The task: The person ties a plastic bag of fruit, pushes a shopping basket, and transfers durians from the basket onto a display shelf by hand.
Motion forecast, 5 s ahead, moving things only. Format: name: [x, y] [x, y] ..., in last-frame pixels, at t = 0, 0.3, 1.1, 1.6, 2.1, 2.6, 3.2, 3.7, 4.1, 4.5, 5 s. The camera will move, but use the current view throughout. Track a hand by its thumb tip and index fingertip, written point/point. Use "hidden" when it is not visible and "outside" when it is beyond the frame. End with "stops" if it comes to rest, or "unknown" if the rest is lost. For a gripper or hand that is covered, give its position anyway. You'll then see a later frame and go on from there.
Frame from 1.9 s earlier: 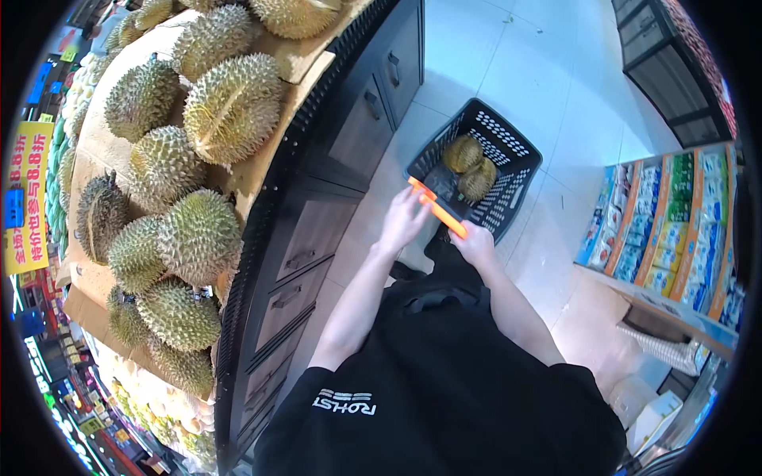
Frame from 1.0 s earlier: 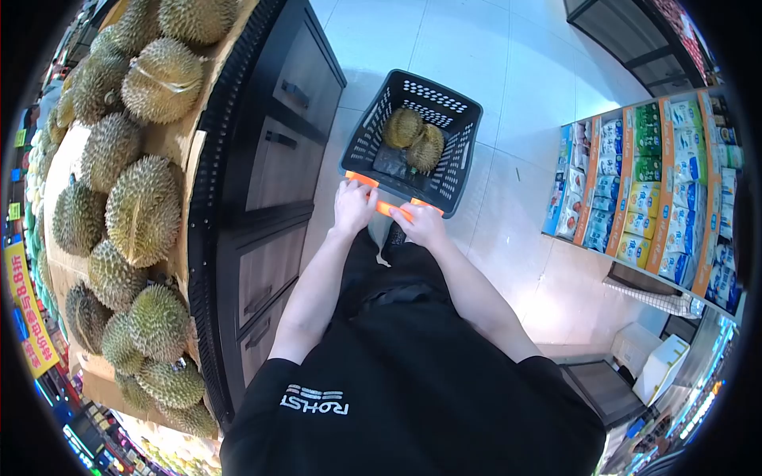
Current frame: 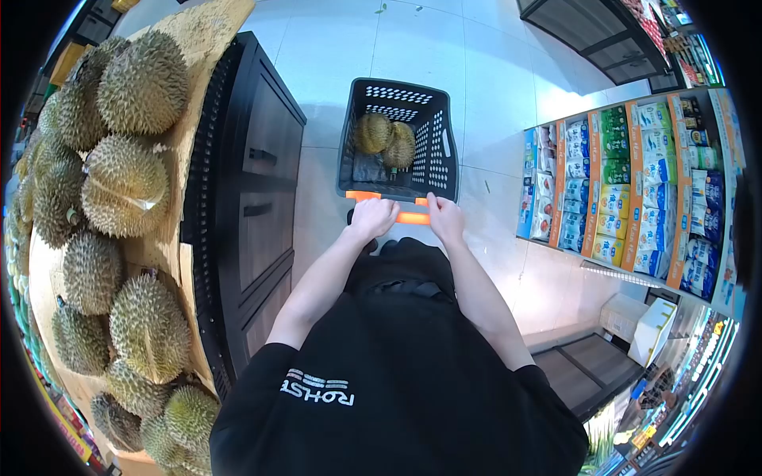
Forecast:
black shopping basket with orange handle: [399, 143] [400, 130] [401, 73] [393, 49] [357, 21] [324, 5] outside outside outside outside outside
yellow-brown durian with black tag: [373, 133] [374, 119] [382, 66] [376, 44] [338, 24] [302, 13] outside outside outside [221, 1] [205, 5]
left hand: [398, 206]/[390, 212] [400, 199]/[390, 208] [411, 131]/[404, 142] [406, 100]/[402, 112] [390, 55]/[389, 66] [368, 25]/[366, 36] outside/[335, 8] outside outside outside outside
right hand: [430, 196]/[432, 205] [435, 181]/[437, 195] [436, 112]/[440, 123] [427, 78]/[432, 88] [402, 38]/[408, 44] [373, 8]/[379, 13] outside outside outside outside outside

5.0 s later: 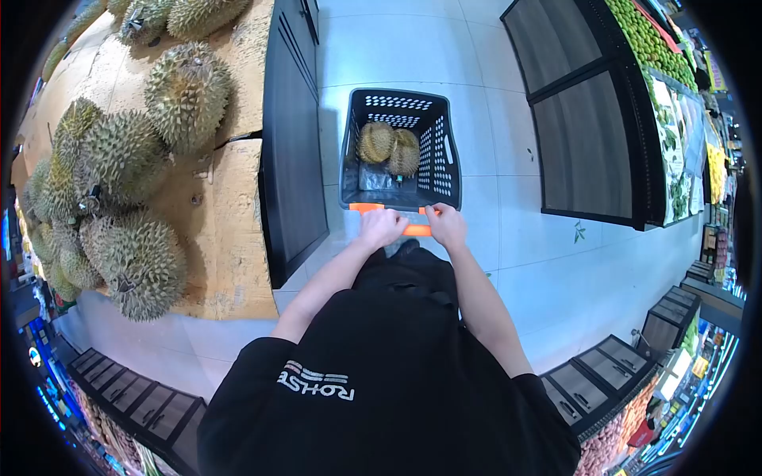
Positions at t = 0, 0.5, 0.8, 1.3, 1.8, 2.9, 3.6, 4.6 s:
black shopping basket with orange handle: [400, 152] [399, 131] [398, 114] [399, 96] [394, 81] [393, 57] [393, 45] [391, 46]
yellow-brown durian with black tag: [376, 142] [386, 110] [400, 83] [405, 58] [377, 47] [361, 19] outside outside
left hand: [404, 219]/[396, 224] [403, 183]/[394, 191] [405, 154]/[394, 161] [405, 121]/[393, 129] [406, 93]/[394, 101] [401, 54]/[395, 63] [399, 35]/[392, 43] [364, 27]/[342, 38]
right hand: [429, 208]/[432, 212] [427, 172]/[431, 179] [426, 147]/[431, 156] [424, 115]/[428, 125] [421, 90]/[426, 98] [419, 54]/[424, 62] [414, 33]/[419, 44] [400, 40]/[398, 42]

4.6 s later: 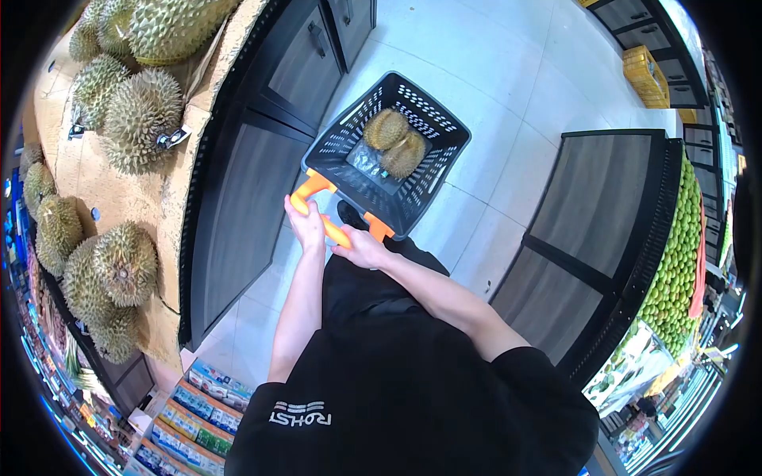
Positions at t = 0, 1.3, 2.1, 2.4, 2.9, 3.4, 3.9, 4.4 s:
black shopping basket with orange handle: [387, 157] [373, 165] [373, 191] stops
yellow-brown durian with black tag: [386, 130] [381, 120] [390, 133] [386, 140] [387, 138] [386, 138] [386, 140] [383, 150]
left hand: [311, 200]/[286, 197] [276, 188]/[263, 181] [365, 140]/[359, 145] [364, 135]/[358, 146] [366, 134]/[366, 141] [366, 133]/[372, 138] [365, 134]/[371, 138] [359, 149]/[363, 154]
right hand: [333, 248]/[340, 236] [363, 213]/[362, 214] [415, 139]/[413, 148] [413, 140]/[413, 148] [409, 127]/[405, 135] [406, 127]/[403, 134] [408, 132]/[406, 138] [407, 135]/[406, 148]

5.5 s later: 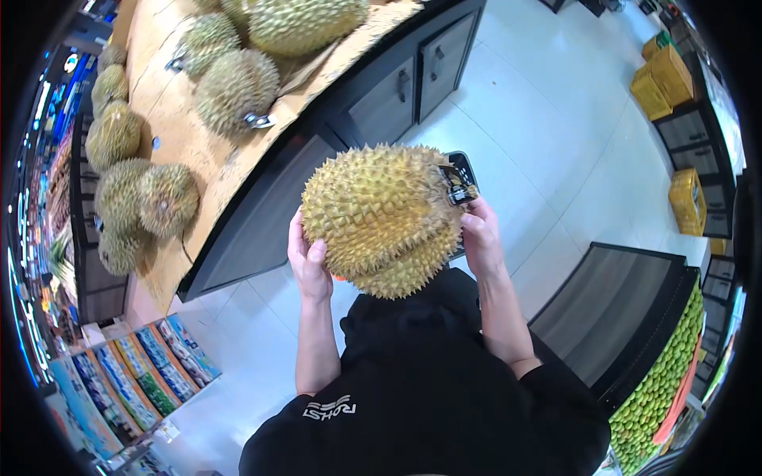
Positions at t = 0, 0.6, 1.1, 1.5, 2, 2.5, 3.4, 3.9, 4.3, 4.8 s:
yellow-brown durian with black tag: [383, 220] [286, 293] [265, 307] [278, 307] [293, 316] [254, 327] [121, 185] [133, 102] [140, 96] [145, 102]
left hand: [319, 240]/[309, 203] [256, 294]/[276, 275] [243, 306]/[265, 276] [255, 311]/[273, 287] [264, 331]/[274, 308] [227, 351]/[227, 319] [88, 186]/[103, 170] [109, 111]/[122, 104] [119, 108]/[133, 99] [124, 116]/[133, 110]
right hand: [461, 216]/[451, 193] [302, 306]/[317, 288] [275, 340]/[285, 311] [292, 326]/[302, 297] [318, 314]/[321, 294] [293, 327]/[287, 294] [154, 184]/[160, 165] [141, 98]/[151, 85] [145, 85]/[158, 74] [150, 94]/[163, 79]

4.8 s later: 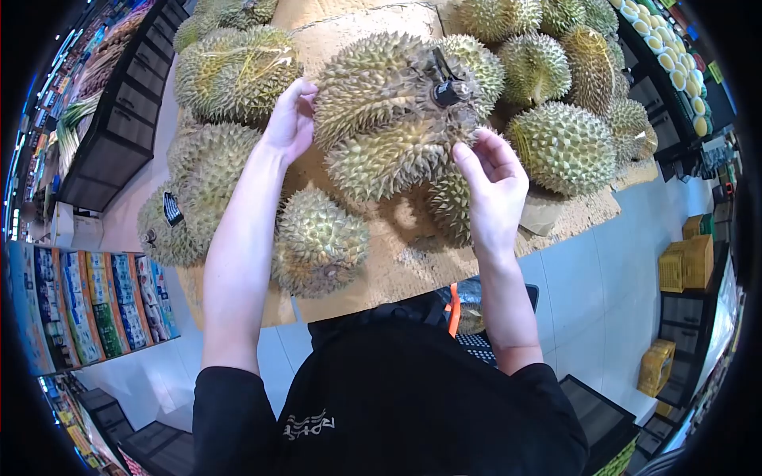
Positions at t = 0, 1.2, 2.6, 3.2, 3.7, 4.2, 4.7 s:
yellow-brown durian with black tag: [394, 115] [375, 143] [377, 150] [377, 148] [378, 148] [377, 150] [380, 141]
left hand: [315, 84]/[329, 83] [338, 82]/[351, 98] [347, 92]/[360, 114] [348, 95]/[357, 115] [344, 95]/[356, 114] [340, 99]/[344, 116] [346, 80]/[349, 94]
right hand: [454, 147]/[470, 132] [404, 186]/[434, 162] [404, 180]/[434, 161] [402, 179]/[432, 153] [394, 174]/[407, 145] [392, 169]/[404, 145] [387, 169]/[401, 143]

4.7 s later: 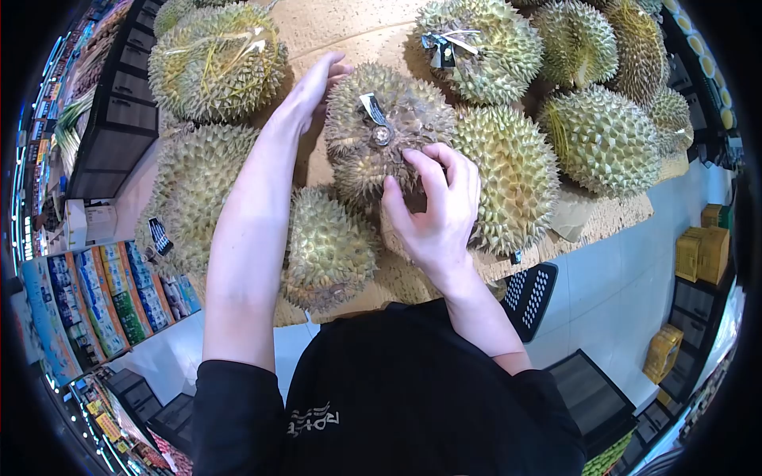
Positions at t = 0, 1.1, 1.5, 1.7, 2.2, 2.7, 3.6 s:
black shopping basket with orange handle: [517, 303] [517, 303] [517, 303] [517, 303] [498, 322] [513, 321] [529, 295]
left hand: [341, 56]/[349, 69] [352, 54]/[343, 35] [398, 413]/[418, 386] [401, 389]/[416, 375] [426, 365]/[433, 347] [474, 335]/[481, 322] [505, 337]/[505, 323]
right hand: [395, 183]/[412, 153] [410, 263]/[440, 228] [439, 334]/[458, 327] [451, 344]/[473, 344] [455, 343]/[459, 345] [465, 353]/[469, 353] [499, 331]/[503, 330]

